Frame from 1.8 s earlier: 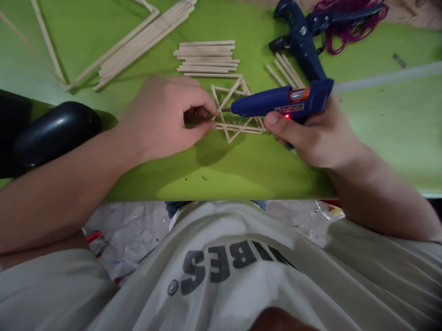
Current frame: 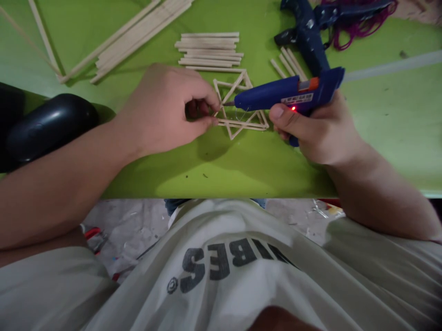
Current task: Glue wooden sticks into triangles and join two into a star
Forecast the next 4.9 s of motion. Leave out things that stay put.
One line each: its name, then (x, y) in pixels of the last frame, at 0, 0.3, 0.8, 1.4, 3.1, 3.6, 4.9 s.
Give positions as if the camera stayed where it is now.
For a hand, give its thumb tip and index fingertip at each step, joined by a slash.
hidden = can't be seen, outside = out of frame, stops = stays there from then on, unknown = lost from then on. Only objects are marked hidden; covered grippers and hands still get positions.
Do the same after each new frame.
blue hot glue gun: (300, 94) (299, 92) (297, 89) (296, 89) (301, 94) (306, 100) (304, 102)
right hand: (264, 105)/(280, 126) (265, 103)/(279, 125) (266, 98)/(275, 123) (265, 101)/(271, 123) (267, 109)/(272, 122) (276, 116)/(280, 126) (270, 120)/(281, 132)

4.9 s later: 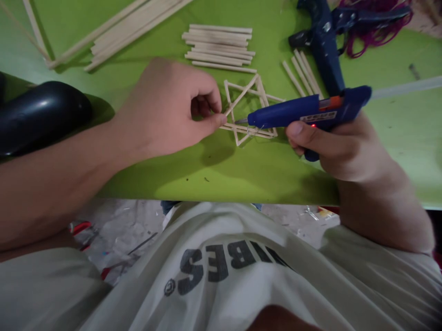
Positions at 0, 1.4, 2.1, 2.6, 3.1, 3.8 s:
blue hot glue gun: (318, 111) (324, 114) (325, 122) (321, 131) (315, 140) (311, 148)
right hand: (280, 127)/(288, 139) (281, 134)/(302, 145) (283, 142)/(285, 140) (279, 153)/(281, 144) (276, 160)/(312, 164) (276, 163)/(294, 168)

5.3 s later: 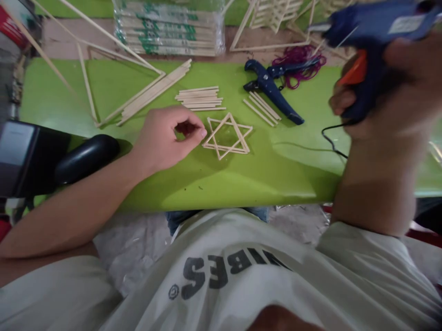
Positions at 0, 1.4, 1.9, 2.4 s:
blue hot glue gun: (376, 32) (324, 70) (323, 62) (323, 54)
left hand: (203, 131)/(203, 135) (185, 108)/(185, 114) unknown
right hand: (367, 64)/(364, 62) (337, 74)/(332, 77) unknown

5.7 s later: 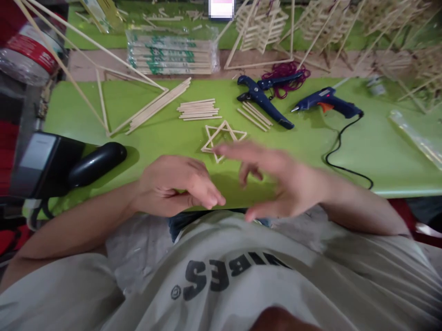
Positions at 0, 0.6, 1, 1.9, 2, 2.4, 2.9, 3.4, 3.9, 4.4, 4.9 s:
wooden stick star: (224, 139) (224, 139) (224, 139) (224, 139) (224, 139) (224, 139) (224, 139) (223, 142) (221, 141) (220, 139) (227, 130)
left hand: (212, 204)/(213, 217) (223, 190)/(222, 196) unknown
right hand: (240, 204)/(218, 163) (251, 213)/(228, 209) (232, 199)/(229, 198) (232, 170)/(239, 165) (232, 178)/(241, 172) (245, 156)/(241, 155) (261, 130)/(249, 130) (248, 136)/(243, 132) (242, 134)/(239, 136) (240, 130)/(238, 128) (246, 121)/(251, 116)

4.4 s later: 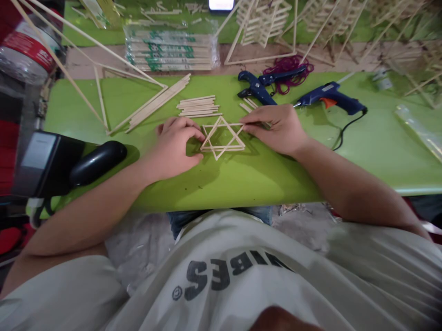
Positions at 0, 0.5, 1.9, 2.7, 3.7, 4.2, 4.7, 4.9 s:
wooden stick star: (221, 137) (229, 128) (166, 73) (172, 59) (153, 59) (153, 83) (154, 83) (163, 68)
left hand: (203, 154)/(202, 145) (202, 151)/(196, 141) (154, 120)/(175, 132) (205, 133)/(200, 112) (189, 119)/(190, 126) (178, 121)/(173, 109) (175, 116)/(173, 115) (181, 113)/(178, 120)
right hand: (241, 127)/(239, 126) (248, 118)/(253, 113) (216, 71)/(235, 81) (206, 81)/(222, 94) (202, 94)/(215, 105) (197, 99)/(213, 114) (200, 101)/(215, 111) (208, 87)/(221, 98)

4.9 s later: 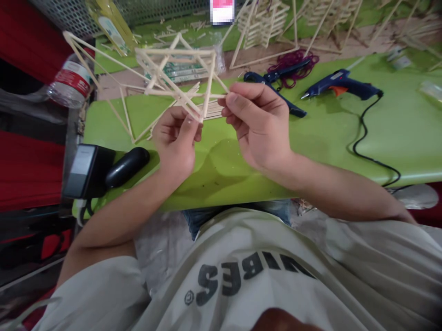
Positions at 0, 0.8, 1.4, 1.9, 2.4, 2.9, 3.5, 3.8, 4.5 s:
wooden stick star: (182, 75) outside outside (189, 82) (179, 99) (184, 93) (174, 125) (180, 117) (171, 122)
left hand: (198, 113)/(194, 121) (230, 163)/(230, 167) (207, 117)/(205, 135) (180, 104)/(184, 105) (177, 97)/(177, 127) (206, 118)/(196, 135) (196, 113)/(197, 125) (186, 109)/(189, 128) (199, 122)/(204, 121)
right hand: (221, 86)/(233, 95) (314, 1)/outside (299, 10)/(308, 24) (230, 81)/(245, 87) (221, 92)/(235, 97) (226, 85)/(238, 92) (211, 111)/(224, 109) (220, 97)/(231, 100) (212, 113)/(224, 109)

